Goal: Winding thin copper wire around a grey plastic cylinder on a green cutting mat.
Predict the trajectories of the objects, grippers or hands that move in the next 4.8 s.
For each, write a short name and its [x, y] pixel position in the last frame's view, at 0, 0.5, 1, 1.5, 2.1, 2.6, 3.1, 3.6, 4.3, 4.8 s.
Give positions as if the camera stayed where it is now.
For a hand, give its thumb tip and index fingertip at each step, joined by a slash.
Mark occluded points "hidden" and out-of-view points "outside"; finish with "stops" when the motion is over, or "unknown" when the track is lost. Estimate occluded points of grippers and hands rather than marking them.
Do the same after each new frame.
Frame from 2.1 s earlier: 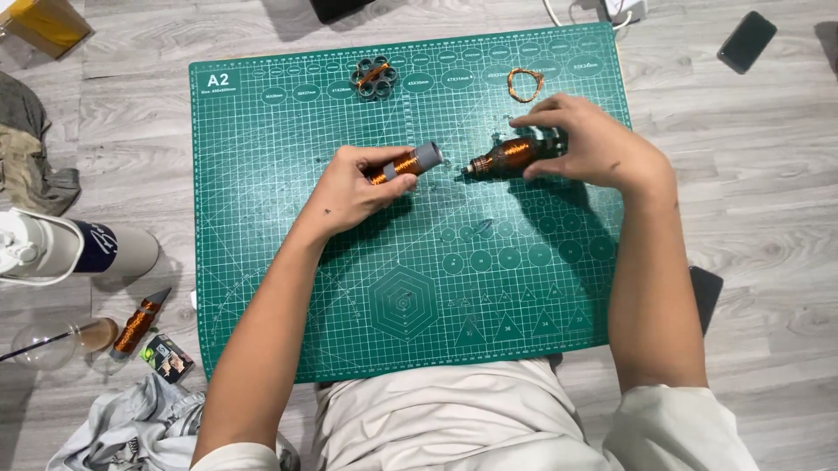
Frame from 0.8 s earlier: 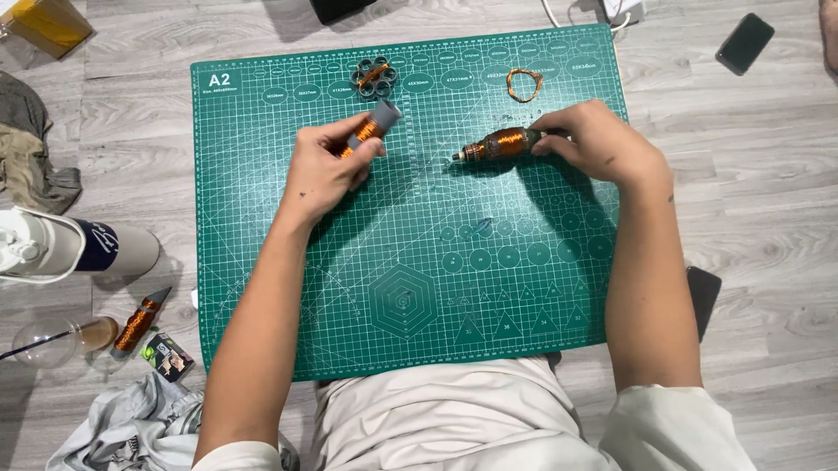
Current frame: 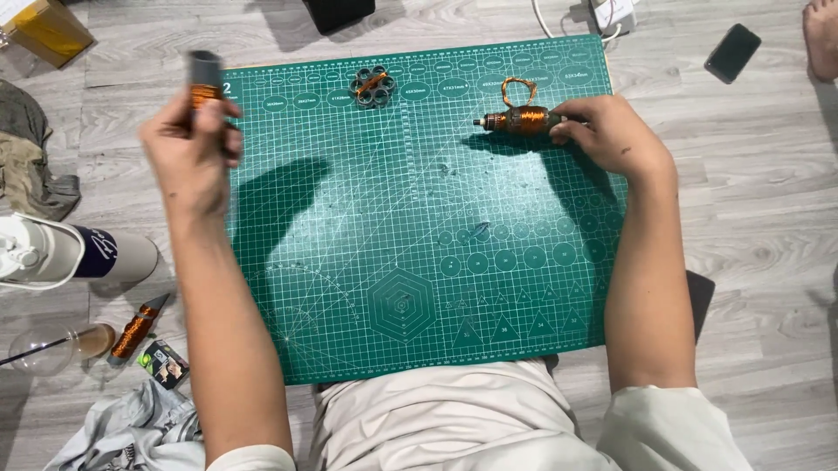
grey plastic cylinder wound with copper wire: [206, 97] [108, 123] [76, 119] [321, 157] [383, 169] [410, 223] [407, 210] [387, 187] [381, 175] [386, 186]
black rotary tool wrapped in copper wire: [526, 122] [528, 102] [517, 130] stops
left hand: [223, 96]/[219, 82] [120, 122]/[120, 114] [83, 129]/[78, 91] [339, 179]/[339, 136] [387, 187]/[384, 157] [412, 240]/[409, 212] [406, 228]/[404, 204] [389, 202]/[382, 179] [384, 191]/[373, 167] [393, 205]/[382, 177]
right hand: [559, 128]/[550, 118] [559, 121]/[547, 113] [553, 124]/[538, 106] [531, 102]/[516, 65] [413, 204]/[404, 219] [436, 181]/[424, 196] [438, 194]/[414, 193] [418, 219]/[412, 235] [419, 222]/[399, 225] [424, 219]/[406, 227]

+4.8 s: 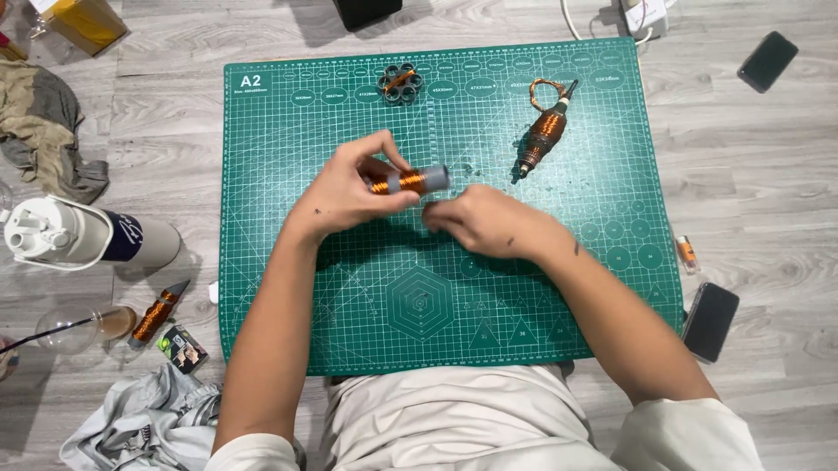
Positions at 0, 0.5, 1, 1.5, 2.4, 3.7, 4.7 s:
grey plastic cylinder wound with copper wire: [409, 182] [427, 224] [433, 220] [430, 213] [425, 178] [378, 138] [268, 95]
black rotary tool wrapped in copper wire: [545, 133] [545, 133] [545, 133] [545, 133] [545, 133] [528, 134] [525, 131]
left hand: [415, 201]/[405, 173] [427, 240]/[426, 210] [431, 240]/[433, 212] [427, 228]/[427, 207] [438, 195]/[437, 159] [396, 151]/[393, 120] [277, 94]/[285, 93]
right hand: [444, 216]/[425, 224] [456, 197]/[434, 195] [466, 189]/[441, 185] [465, 180]/[440, 178] [477, 189]/[461, 200] [539, 153]/[545, 125] [562, 141]/[555, 119]

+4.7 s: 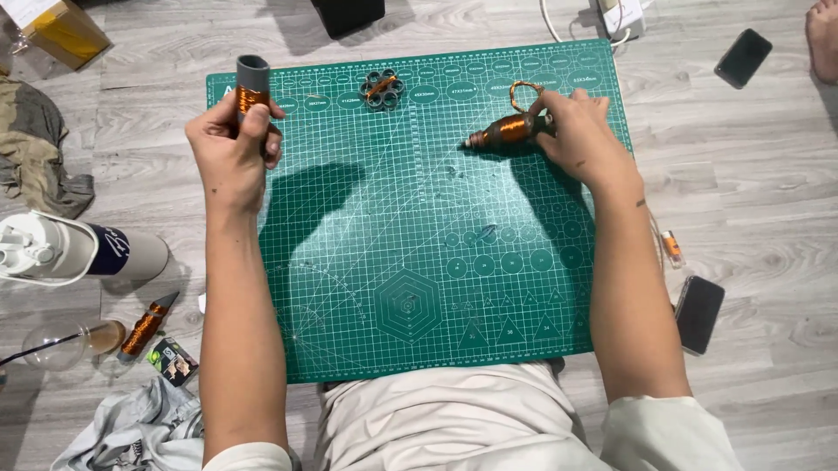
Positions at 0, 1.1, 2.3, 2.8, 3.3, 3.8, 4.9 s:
grey plastic cylinder wound with copper wire: [253, 102] hidden [376, 160] [380, 210] [382, 218] [392, 209] [380, 197]
black rotary tool wrapped in copper wire: [509, 132] [481, 136] [485, 147] stops
left hand: [262, 101]/[270, 100] outside [393, 181]/[392, 142] [382, 224]/[380, 199] [384, 231]/[381, 209] [395, 226]/[388, 202] [383, 210]/[379, 189]
right hand: [547, 141]/[539, 120] [521, 136]/[513, 128] [407, 183]/[376, 160] [410, 194]/[403, 207] [417, 203]/[404, 220] [423, 186]/[421, 203] [406, 212]/[406, 216]

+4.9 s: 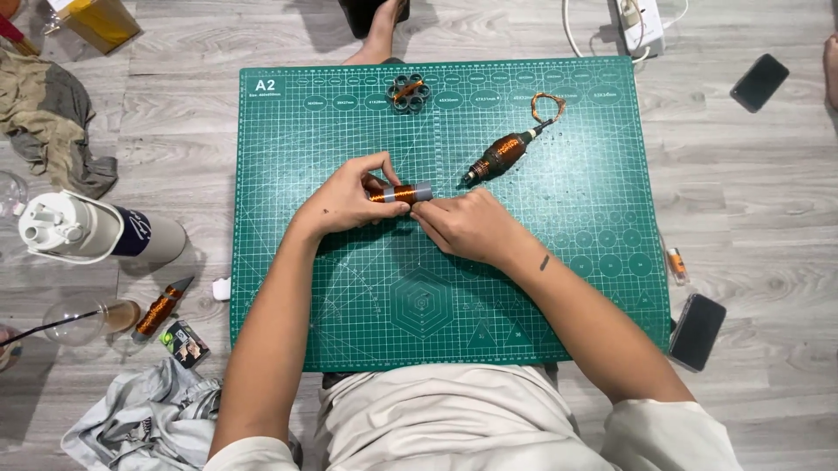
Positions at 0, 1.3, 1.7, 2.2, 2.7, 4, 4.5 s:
grey plastic cylinder wound with copper wire: [399, 195] [413, 224] [398, 185] [411, 204] [419, 207] [407, 162] [407, 166]
left hand: [402, 208]/[398, 187] [411, 243]/[409, 215] [399, 198]/[396, 173] [408, 220]/[407, 196] [424, 228]/[417, 199] [408, 177]/[403, 150] [406, 179]/[403, 155]
right hand: [425, 211]/[424, 215] [436, 183]/[439, 189] [426, 205]/[424, 206] [440, 185]/[422, 181] [444, 192]/[441, 193] stops

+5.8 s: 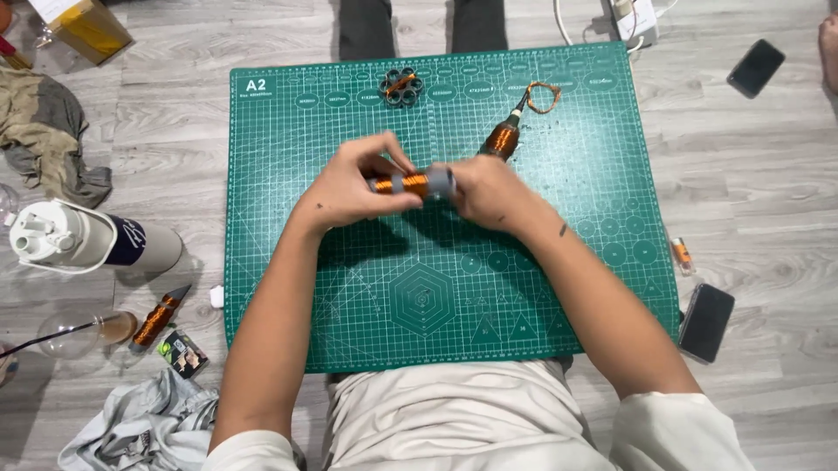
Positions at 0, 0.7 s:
grey plastic cylinder wound with copper wire: [411, 183] [400, 163]
left hand: [419, 200]/[411, 169] [402, 180]/[398, 154]
right hand: [446, 178]/[439, 188] [428, 188]/[424, 193]

